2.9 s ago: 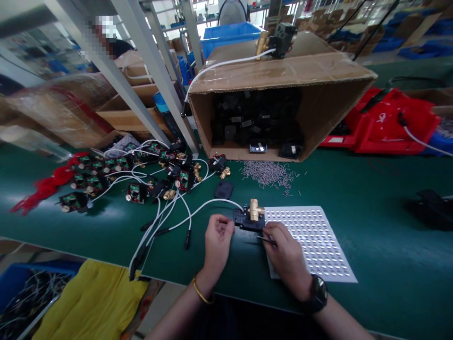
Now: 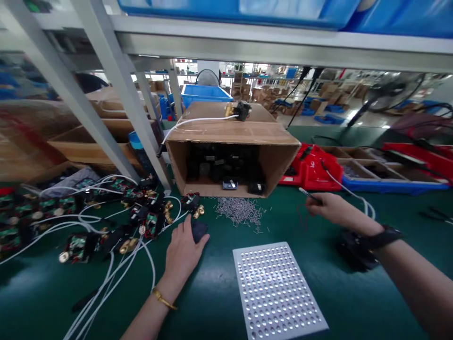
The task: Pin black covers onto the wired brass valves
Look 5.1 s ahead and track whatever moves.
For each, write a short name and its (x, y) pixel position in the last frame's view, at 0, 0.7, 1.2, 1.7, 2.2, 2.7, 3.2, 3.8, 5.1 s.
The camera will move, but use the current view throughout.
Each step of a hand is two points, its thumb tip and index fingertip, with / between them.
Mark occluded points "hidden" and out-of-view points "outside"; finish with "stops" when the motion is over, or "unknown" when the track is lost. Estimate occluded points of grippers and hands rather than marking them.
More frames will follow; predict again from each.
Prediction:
wired brass valve with black housing: (150, 225) (150, 225) (147, 218) (196, 295) (212, 281) (234, 326) (234, 318) (232, 319) (223, 275)
black plastic cover: (200, 230) (208, 243) stops
black tweezers: (311, 196) (308, 229) (306, 261) (218, 273) (242, 272) (284, 280) (275, 267) (273, 267) (261, 277)
left hand: (203, 232)/(190, 216) (205, 249)/(199, 219) (163, 218)/(141, 226) (197, 302)/(199, 269) (225, 306)/(198, 258) outside/(241, 313) outside/(240, 307) outside/(240, 305) (234, 297)/(218, 257)

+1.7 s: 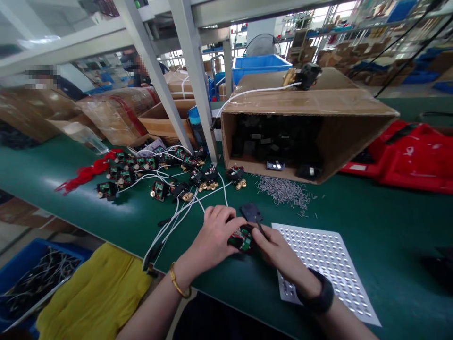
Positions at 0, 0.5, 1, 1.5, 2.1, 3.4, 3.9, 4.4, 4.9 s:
wired brass valve with black housing: (241, 239) (254, 236) (271, 273) (271, 268) (269, 269) (263, 236) stops
black tweezers: (261, 230) (284, 237) (332, 261) (321, 248) (319, 247) (305, 247) (305, 247) (307, 245) (305, 242)
left hand: (241, 245)/(245, 222) (265, 257)/(242, 217) (278, 305)/(279, 268) (278, 297)/(277, 264) (273, 298)/(277, 262) (273, 255)/(260, 221) (272, 254)/(260, 221) (272, 253)/(260, 220) (268, 252)/(263, 235)
right hand: (255, 228)/(247, 227) (275, 235)/(264, 240) (308, 246)/(306, 250) (295, 235)/(299, 240) (293, 235)/(298, 240) (288, 239)/(289, 240) (286, 240)/(287, 240) (284, 237)/(287, 238) (283, 236)/(283, 235)

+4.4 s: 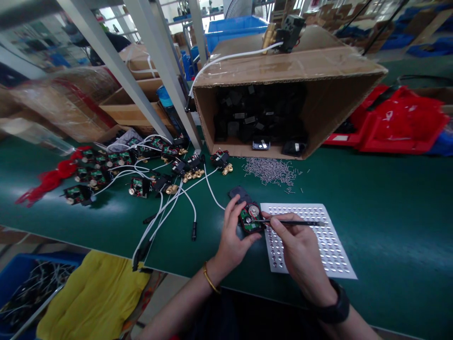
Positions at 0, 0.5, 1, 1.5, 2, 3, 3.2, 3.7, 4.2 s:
wired brass valve with black housing: (251, 218) (252, 217) (249, 222) (245, 224) (246, 208) (248, 215) (248, 213) (250, 208) (251, 213)
black plastic cover: (238, 194) (238, 194) (238, 194) (277, 194) (281, 213) (253, 214) (251, 211) (251, 214) (249, 220)
black tweezers: (294, 223) (292, 220) (256, 180) hidden hidden (270, 212) (271, 210) (286, 211) (300, 212)
left hand: (261, 235)/(247, 204) (257, 234)/(251, 219) (251, 237)/(241, 220) (250, 237)/(241, 215) (255, 219)/(239, 195) (261, 230)/(243, 201) (249, 218)/(245, 196) (233, 203)/(224, 182) (260, 175)/(265, 176)
right hand: (272, 219)/(274, 218) (270, 217)/(270, 217) (252, 190)/(251, 180) (273, 185)/(262, 187) (288, 202)/(275, 200) (258, 219)/(256, 214) (254, 218)/(254, 217) (258, 217)/(254, 203) (295, 208)/(284, 202)

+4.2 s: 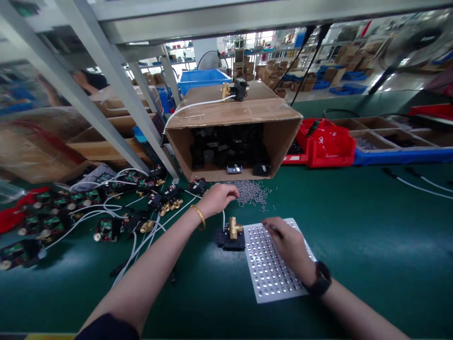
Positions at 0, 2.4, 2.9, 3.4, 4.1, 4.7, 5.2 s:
black tweezers: (275, 230) hidden hidden hidden (267, 196) (269, 199) (275, 235)
right hand: (270, 226)/(261, 222) outside unknown

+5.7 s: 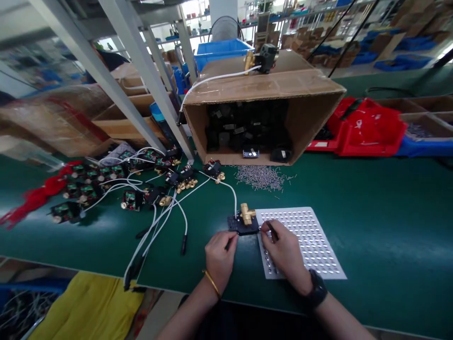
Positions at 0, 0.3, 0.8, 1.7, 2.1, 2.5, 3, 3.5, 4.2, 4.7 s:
wired brass valve with black housing: (244, 221) (244, 221) (244, 222) hidden hidden (422, 206) stops
wired brass valve with black housing: (213, 170) (213, 170) (213, 170) (213, 170) (213, 170) (219, 168) (223, 178) (238, 217) (237, 220) (235, 217)
black plastic cover: (245, 229) (245, 228) (245, 231) hidden hidden (421, 213) stops
black tweezers: (273, 231) (270, 233) (278, 250) hidden hidden hidden (329, 226) (264, 215) (312, 189) (371, 192)
left hand: (235, 237)/(239, 237) (235, 236)/(238, 237) (224, 217)/(219, 216) (394, 247)/(392, 200) (209, 169)/(202, 176) (219, 164)/(210, 169) (229, 186)/(220, 170) (235, 222)/(231, 201) (247, 237)/(234, 207) (244, 230)/(227, 203)
right hand: (265, 231)/(262, 232) (265, 233)/(260, 233) (267, 243)/(261, 224) unknown

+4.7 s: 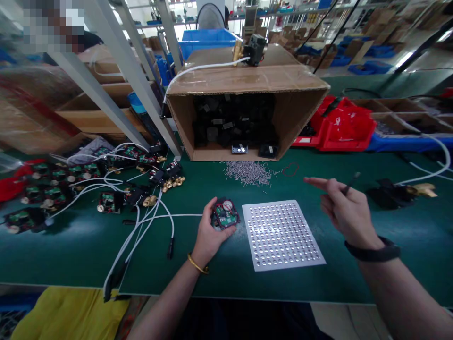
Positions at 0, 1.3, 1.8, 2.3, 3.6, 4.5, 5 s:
wired brass valve with black housing: (224, 214) (235, 229) (229, 226) (226, 224) (225, 224) (222, 222) (229, 217)
black plastic cover: (268, 150) (268, 150) (268, 150) (268, 150) (268, 150) (266, 151) (317, 210)
black tweezers: (350, 184) (282, 224) (264, 223) (264, 223) (263, 221) (263, 142) (333, 210)
left hand: (234, 227)/(216, 200) (243, 258)/(236, 219) (240, 245)/(224, 213) (239, 242)/(222, 211) (238, 241)/(222, 220) (231, 234)/(213, 209) (235, 233)/(225, 205)
right hand: (325, 182)/(309, 182) (264, 221)/(268, 222) (256, 220)/(257, 223) (253, 221)/(254, 221) (249, 220)/(249, 220) (270, 145)/(267, 147) (333, 216)/(324, 203)

